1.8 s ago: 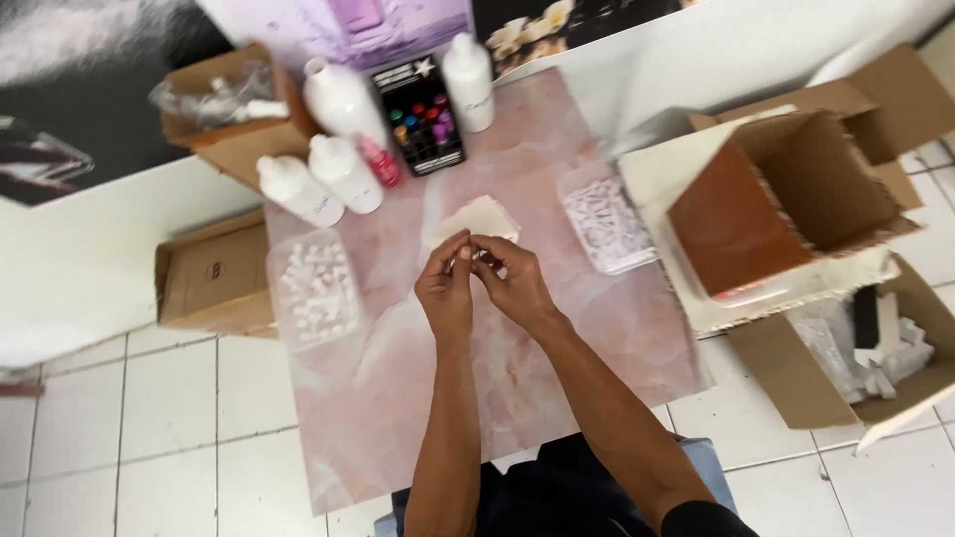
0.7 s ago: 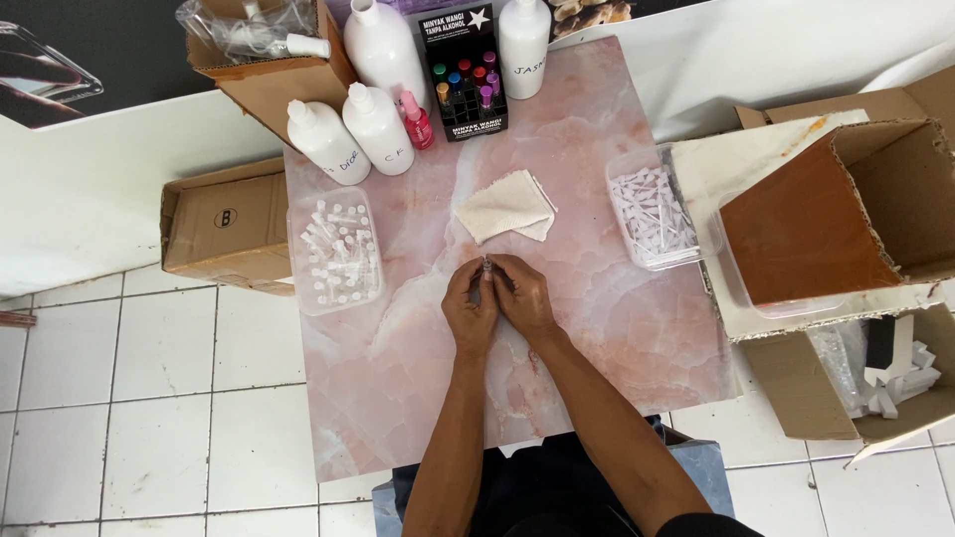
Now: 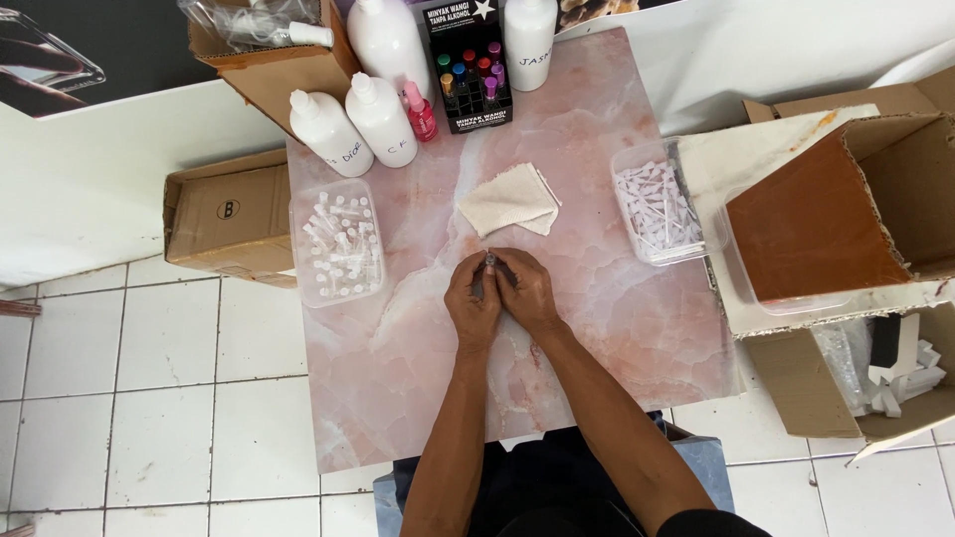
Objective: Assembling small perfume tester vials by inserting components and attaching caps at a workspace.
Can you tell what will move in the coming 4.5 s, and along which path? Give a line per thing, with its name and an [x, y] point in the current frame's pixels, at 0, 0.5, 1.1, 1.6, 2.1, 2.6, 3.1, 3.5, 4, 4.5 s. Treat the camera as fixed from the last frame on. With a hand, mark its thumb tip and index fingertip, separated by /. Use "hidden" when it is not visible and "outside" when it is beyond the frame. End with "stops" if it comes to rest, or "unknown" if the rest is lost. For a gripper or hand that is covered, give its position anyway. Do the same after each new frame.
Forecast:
small clear perfume vial: [489, 261] [490, 261] [490, 263] [490, 263] [466, 257] [471, 260] [477, 259] [484, 265] [467, 265] [465, 266]
cream wiping cloth: [510, 201] [510, 201] [510, 201] [510, 201] [509, 200] [494, 235] [490, 259] [502, 261] [510, 259] [487, 265]
left hand: [488, 266]/[486, 253] [488, 267]/[487, 253] [489, 269]/[487, 255] [490, 270]/[489, 256] [468, 262]/[462, 248] [467, 260]/[469, 246] [480, 266]/[477, 249] [486, 265]/[480, 250] [473, 262]/[465, 247] [482, 262]/[474, 251]
right hand: [496, 266]/[490, 251] [495, 267]/[490, 251] [494, 266]/[490, 251] [494, 266]/[490, 255] [504, 243]/[497, 224] [510, 219]/[502, 228] [504, 248]/[495, 264] [503, 256]/[497, 259] [510, 238]/[515, 238] [513, 254]/[481, 251]

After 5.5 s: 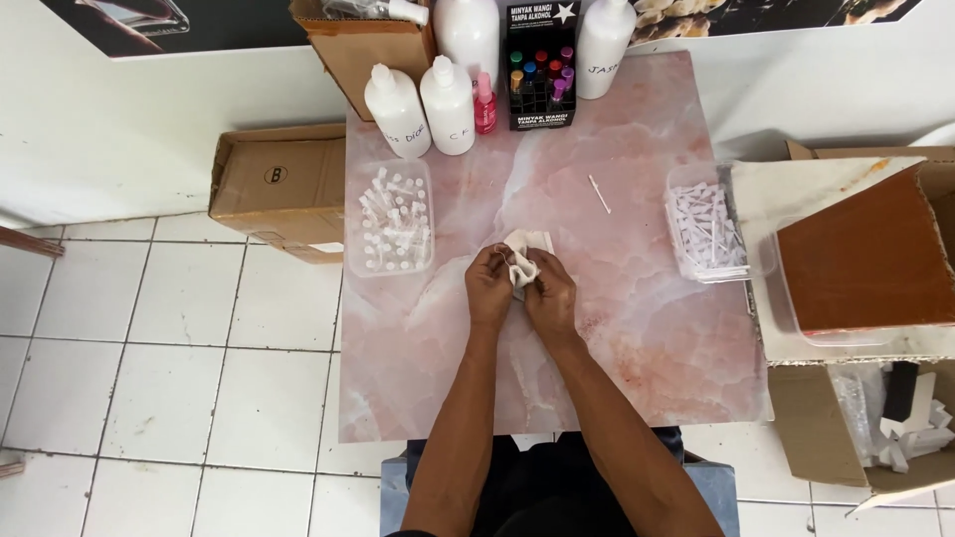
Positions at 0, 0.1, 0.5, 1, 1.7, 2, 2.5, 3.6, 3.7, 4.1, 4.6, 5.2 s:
cream wiping cloth: [524, 261] [525, 263] [521, 269] [518, 265] [521, 263] [522, 273] [523, 274] [541, 273] [540, 278] [532, 277] [540, 273] [529, 279]
left hand: [509, 263]/[510, 246] [515, 264]/[514, 246] [519, 264]/[519, 249] [524, 271]/[521, 253] [514, 267]/[507, 251] [516, 259]/[522, 256] [509, 259]/[518, 255] [544, 279]/[532, 250] [530, 274]/[531, 248] [531, 267]/[528, 252] stops
right hand: [529, 269]/[519, 257] [535, 271]/[524, 252] [531, 270]/[522, 262] [526, 268]/[529, 257] [534, 272]/[525, 255] [537, 267]/[530, 250] [525, 270]/[525, 262] [533, 273]/[536, 248] [543, 266]/[538, 249] [544, 267]/[537, 260] [538, 265]/[534, 257] [540, 265]/[530, 263]

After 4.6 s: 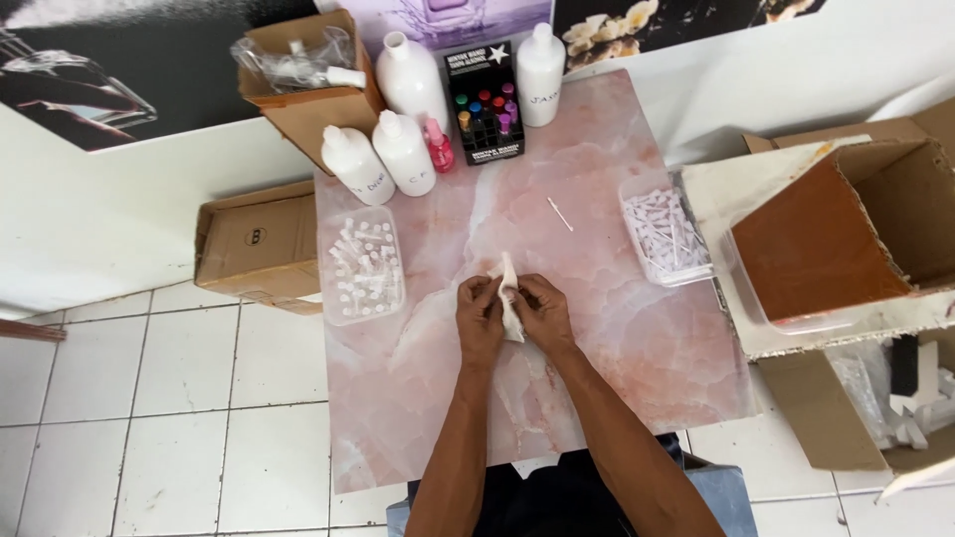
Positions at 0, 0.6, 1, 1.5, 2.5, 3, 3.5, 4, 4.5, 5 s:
cream wiping cloth: [510, 298] [500, 306] [500, 304] [494, 313] [500, 292] [507, 288] [496, 303] stops
left hand: [499, 296]/[502, 278] [503, 300]/[502, 284] [501, 305]/[507, 289] [483, 290]/[496, 294] [507, 290]/[482, 278] [487, 300]/[486, 279] [482, 300]/[468, 266] [469, 302]/[480, 287] [490, 286]/[491, 296] [473, 279]/[478, 292]
right hand: [507, 292]/[502, 284] [508, 291]/[499, 291] [501, 295]/[499, 298] [503, 302]/[488, 286] [496, 293]/[495, 282] [520, 267]/[508, 259] [489, 289]/[488, 267] [495, 275]/[489, 275] [505, 273]/[494, 275] [524, 263]/[529, 243]

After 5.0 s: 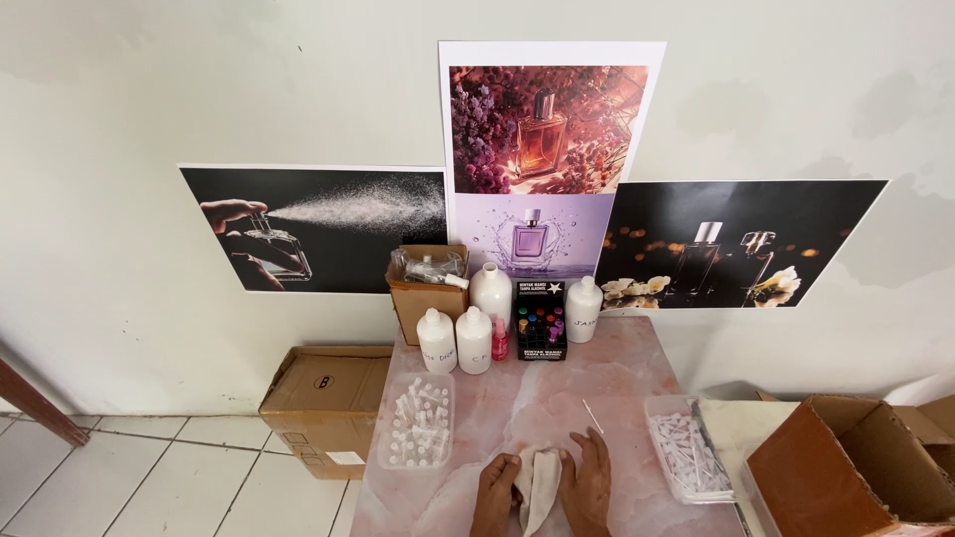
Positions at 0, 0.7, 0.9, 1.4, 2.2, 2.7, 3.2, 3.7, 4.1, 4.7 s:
cream wiping cloth: [539, 483] [573, 478] [584, 463] [548, 477] [537, 479] [537, 477] [538, 476] [540, 479] [540, 478] [544, 467]
left hand: [520, 455]/[522, 469] [524, 457]/[538, 449] [530, 463]/[531, 445] [531, 477]/[529, 458] [543, 482]/[542, 469] [546, 480]/[543, 473] [545, 484]/[546, 467] [535, 481]/[544, 467] [547, 481]/[543, 472] [533, 473]/[524, 468]
right hand: [567, 451]/[573, 434] [582, 458]/[575, 457] [595, 462]/[600, 453] [545, 472]/[538, 477] [540, 479]/[539, 474] [542, 475]/[539, 475] [541, 467]/[541, 477] [545, 478]/[539, 470] [545, 474]/[546, 481] [543, 490]/[536, 468]

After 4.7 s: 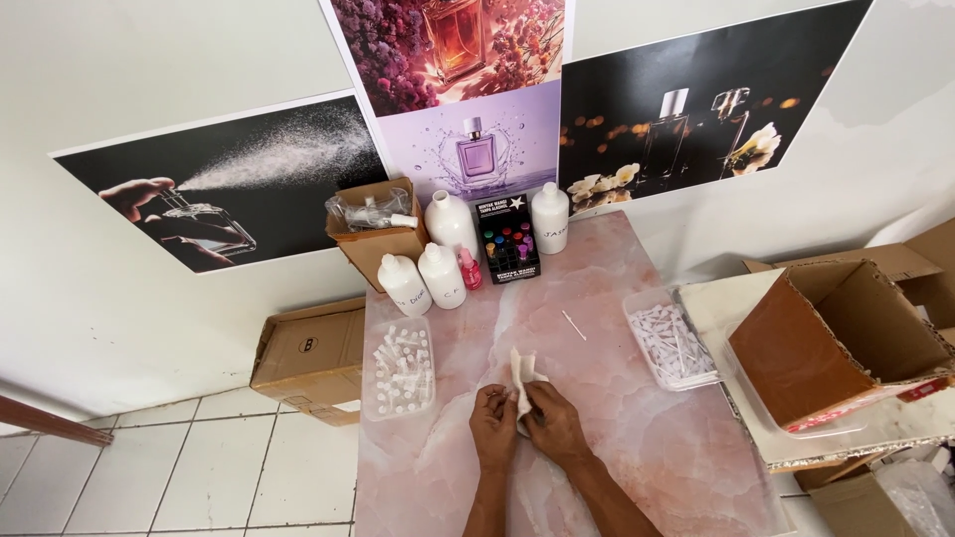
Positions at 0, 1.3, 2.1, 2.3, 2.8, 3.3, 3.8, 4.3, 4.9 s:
left hand: [515, 394]/[506, 390] [515, 392]/[521, 396] [509, 394]/[517, 397] [508, 390]/[516, 402] [513, 387]/[518, 406] [505, 386]/[514, 405] [511, 394]/[520, 393] [517, 398]/[516, 396] [527, 400]/[521, 385]
right hand: [526, 408]/[516, 389] [537, 397]/[534, 409] [531, 398]/[534, 410] [528, 402]/[519, 387] [526, 401]/[525, 410] [528, 406]/[533, 420] [522, 407]/[525, 413] [522, 409]/[524, 416] [534, 395]/[527, 393]

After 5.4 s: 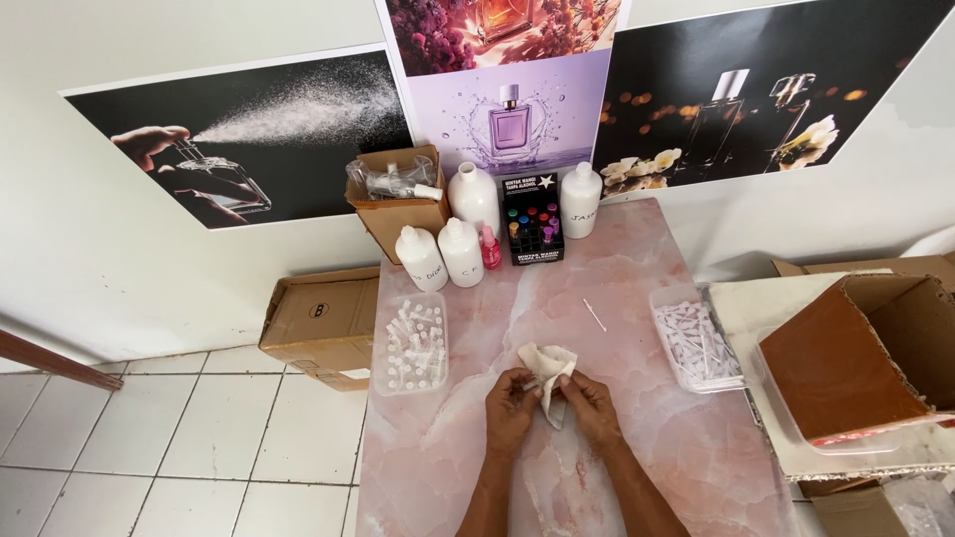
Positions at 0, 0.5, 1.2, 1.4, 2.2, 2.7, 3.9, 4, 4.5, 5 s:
cream wiping cloth: [549, 376] [545, 380] [543, 378] [545, 380] [541, 370] [539, 373] [533, 387] [535, 388] [545, 394] [536, 389]
left hand: [541, 390]/[531, 372] [530, 380]/[540, 369] [534, 400]/[543, 378] [531, 395]/[542, 385] [528, 392]/[535, 384] [526, 387]/[530, 375] [524, 383]/[533, 384] [526, 382]/[532, 388] [521, 367]/[531, 394] [527, 382]/[525, 371]
right hand: [562, 378]/[548, 383] [552, 389]/[544, 369] [549, 378]/[541, 380] [550, 383]/[542, 380] [543, 376]/[545, 373] [539, 383]/[536, 379] [541, 386]/[534, 373] [546, 385]/[540, 375] [549, 385]/[540, 374] [541, 386]/[535, 375]

